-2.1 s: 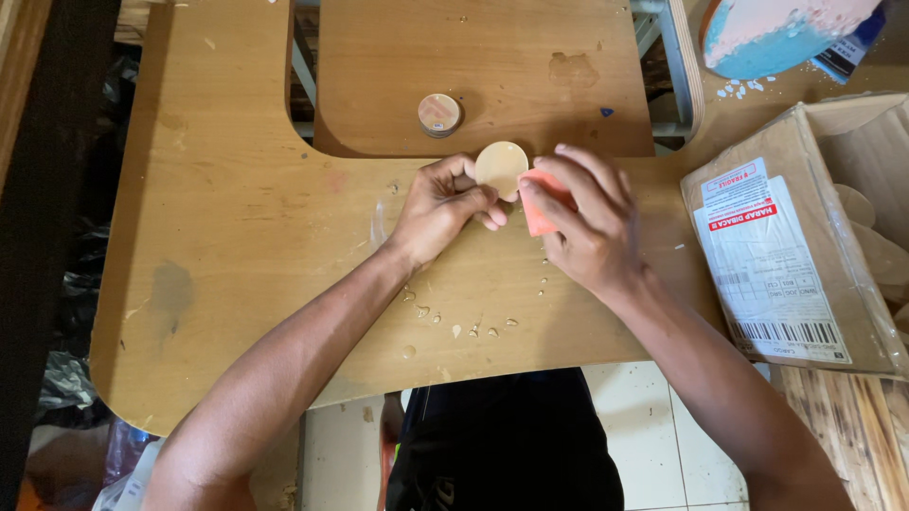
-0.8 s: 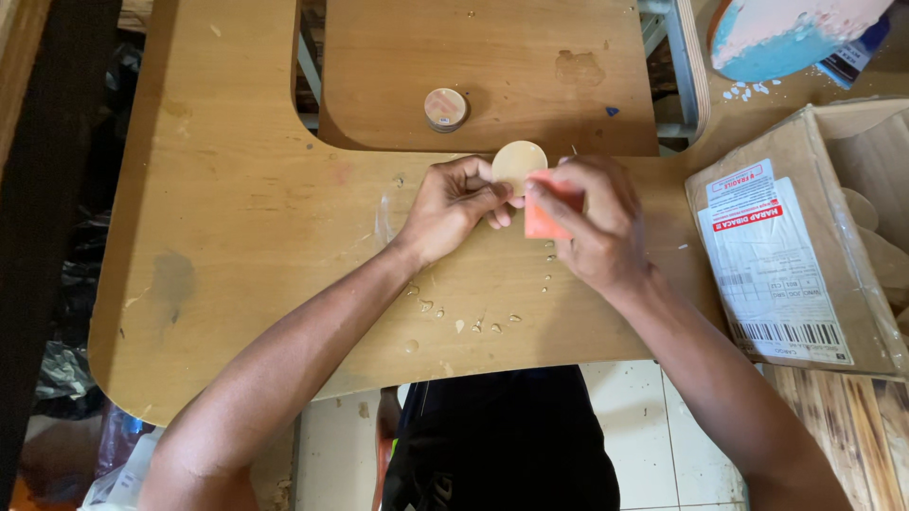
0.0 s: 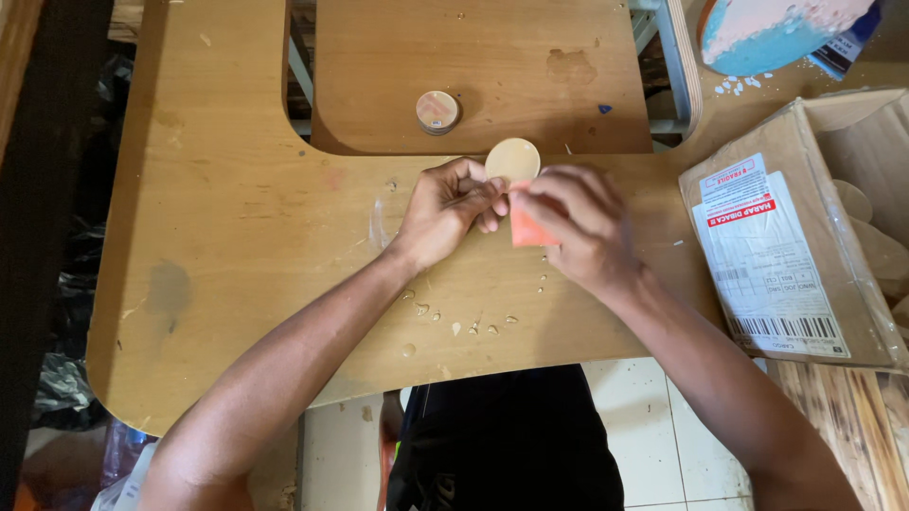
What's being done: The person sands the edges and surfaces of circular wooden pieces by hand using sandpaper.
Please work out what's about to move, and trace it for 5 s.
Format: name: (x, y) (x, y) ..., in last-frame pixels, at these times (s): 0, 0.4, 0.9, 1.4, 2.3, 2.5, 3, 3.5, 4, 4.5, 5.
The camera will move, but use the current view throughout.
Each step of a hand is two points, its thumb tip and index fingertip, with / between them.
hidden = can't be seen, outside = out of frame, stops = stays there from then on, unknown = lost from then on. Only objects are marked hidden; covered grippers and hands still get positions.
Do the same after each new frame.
round wooden disc: (513, 165) (513, 165) (517, 169) (511, 171) (502, 164) (511, 171) (519, 183) (522, 193) (526, 194) (522, 190) (529, 201)
folded orange sandpaper: (534, 214) (539, 204) (563, 203) (560, 200) (515, 207) (534, 206) (550, 207) (549, 220) (558, 204) (555, 215) (563, 201)
left hand: (502, 183)/(504, 193) (500, 184)/(503, 193) (506, 192)/(506, 197) (501, 190)/(503, 196) (495, 185)/(494, 193) (504, 193)/(503, 200) (504, 206)/(509, 208) (506, 210)/(510, 218) (505, 211)/(513, 217) (501, 206)/(510, 212) (508, 213)/(513, 222)
right hand: (542, 195)/(516, 195) (538, 191)/(527, 187) (543, 189)/(540, 190) (540, 178)/(549, 181) (517, 212)/(521, 172) (535, 195)/(549, 160) (535, 186)/(552, 181) (531, 199)/(552, 192) (535, 184)/(552, 174) (531, 197)/(547, 188) (551, 178)/(570, 172)

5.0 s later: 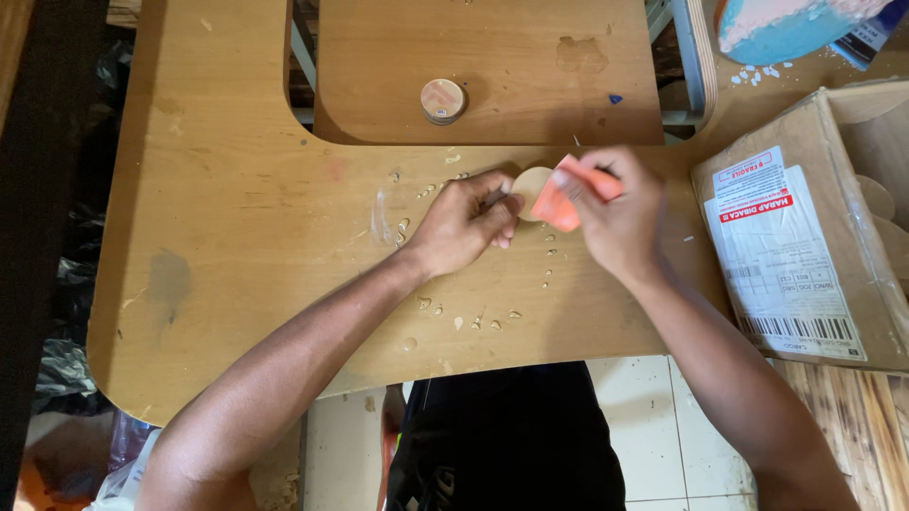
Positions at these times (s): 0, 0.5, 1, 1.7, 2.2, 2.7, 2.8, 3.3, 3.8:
round wooden disc: (535, 193) (538, 190) (528, 185) (523, 171) (526, 172) (529, 174) stops
folded orange sandpaper: (571, 193) (574, 188) (559, 196) (561, 211) (566, 208) (559, 218) (571, 205) (563, 212) (560, 218)
right hand: (559, 170)/(578, 164) (561, 166)/(598, 169) (542, 196)/(564, 177) (558, 188)/(570, 184) (556, 185)/(556, 182) (548, 193)/(547, 199) (565, 182)/(567, 190) (561, 186)/(571, 209) (560, 189)/(577, 218)

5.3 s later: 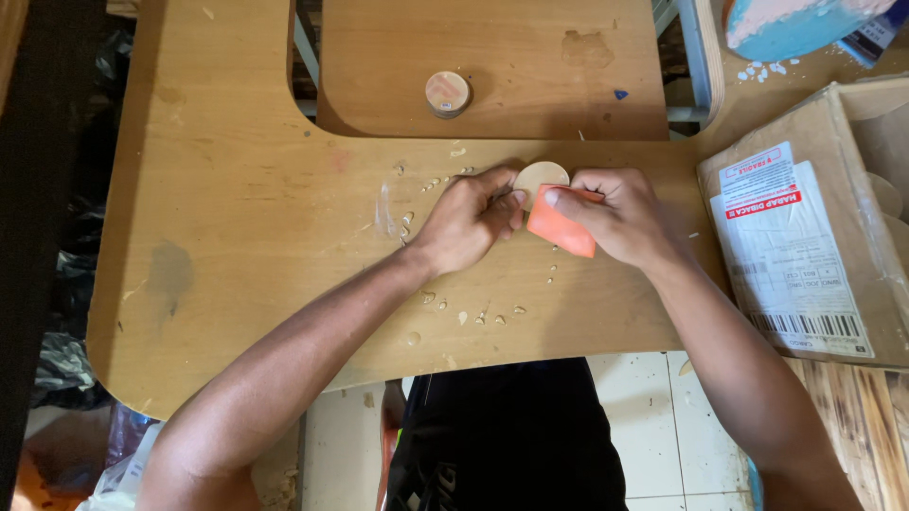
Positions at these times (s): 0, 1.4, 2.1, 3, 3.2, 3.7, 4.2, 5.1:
round wooden disc: (541, 186) (541, 183) (542, 179) (535, 169) (537, 170) (537, 168) (533, 167) (532, 177)
left hand: (517, 199)/(528, 211) (518, 198)/(530, 209) (524, 192)/(530, 216) (514, 186)/(524, 199) (517, 187)/(525, 202) (515, 185)/(523, 200) (513, 176)/(524, 193) (518, 194)/(527, 195)

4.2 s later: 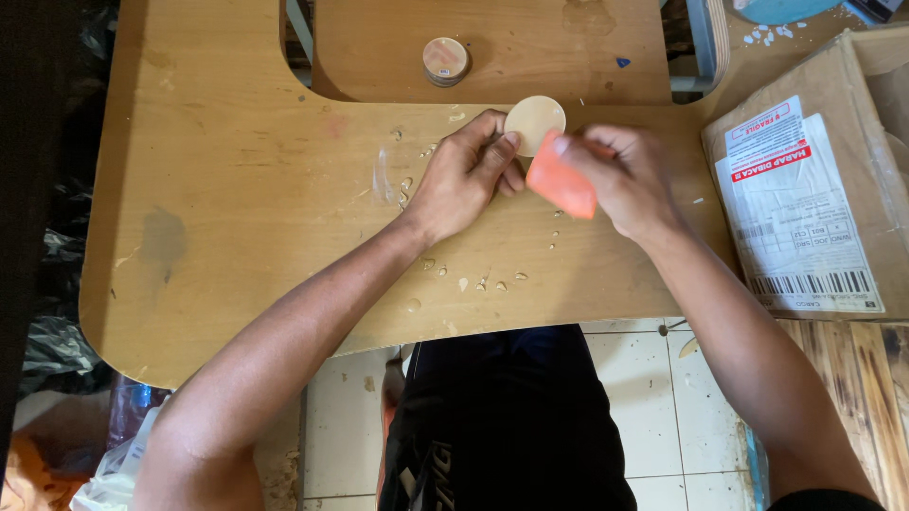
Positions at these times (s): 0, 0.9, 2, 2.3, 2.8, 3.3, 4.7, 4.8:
round wooden disc: (534, 126) (533, 137) (544, 152) (539, 141) (529, 143) (529, 154) stops
left hand: (513, 136)/(524, 154) (518, 155)/(527, 156) (528, 154)/(530, 171) (520, 140)/(528, 160) (515, 134)/(520, 153) (522, 143)/(528, 159) (528, 160)/(536, 167) (532, 158)/(538, 167)
right hand: (560, 148)/(572, 173) (555, 159)/(573, 182) (566, 156)/(590, 177) (559, 153)/(580, 163) (554, 152)/(559, 140) (554, 156)/(562, 143) (555, 153)/(569, 142) (551, 163)/(563, 152)

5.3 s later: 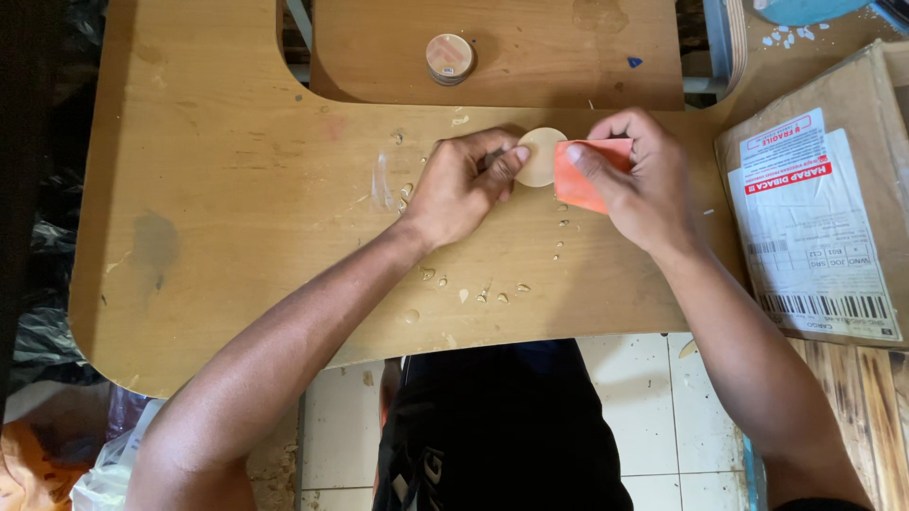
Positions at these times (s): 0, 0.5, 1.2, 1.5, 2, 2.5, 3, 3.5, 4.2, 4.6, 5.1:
round wooden disc: (540, 156) (538, 145) (515, 130) (518, 147) (513, 148) (523, 153) (512, 135) (522, 154) (513, 146) (505, 139) (515, 157)
folded orange sandpaper: (591, 173) (613, 131) (545, 150) (542, 151) (543, 161) (543, 154) (538, 158) stops
left hand: (525, 155)/(529, 172) (516, 152)/(526, 154) (496, 121)/(509, 137) (504, 133)/(512, 144) (500, 131)/(511, 142) (516, 150)/(513, 152) (503, 136)/(502, 142) (517, 161)/(511, 160) (524, 152)/(518, 150) (509, 139)/(515, 147) (514, 158)/(515, 147)
right hand: (573, 150)/(586, 140) (618, 114)/(626, 101) (563, 147)/(550, 119) (556, 149)/(544, 115) (563, 158)/(550, 129) (566, 153)/(555, 123) (563, 154)/(551, 122) (563, 152)/(551, 119) (564, 159)/(552, 129) stops

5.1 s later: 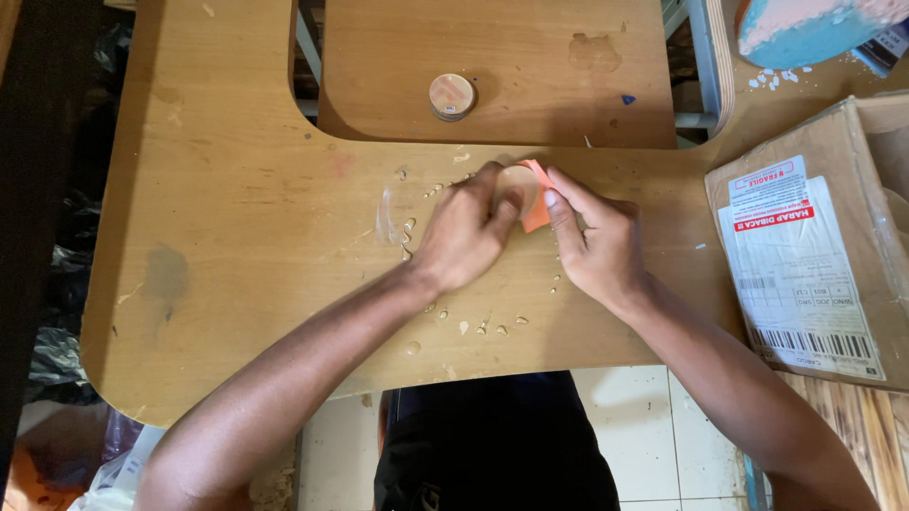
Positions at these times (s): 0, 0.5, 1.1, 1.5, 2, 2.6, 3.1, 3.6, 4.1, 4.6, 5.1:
round wooden disc: (516, 193) (499, 180) (508, 194) (507, 190) (495, 179) (512, 189) (511, 189) (507, 189) (499, 174) (510, 191) (507, 177)
left hand: (514, 195)/(515, 183) (508, 185)/(500, 168) (516, 196)/(507, 186) (517, 189)/(504, 181) (506, 168)/(493, 165) (518, 181)/(515, 183) (518, 182)/(514, 175) (514, 183)/(495, 180) (509, 170)/(503, 167) (524, 186)/(520, 189) (509, 179)/(498, 171)

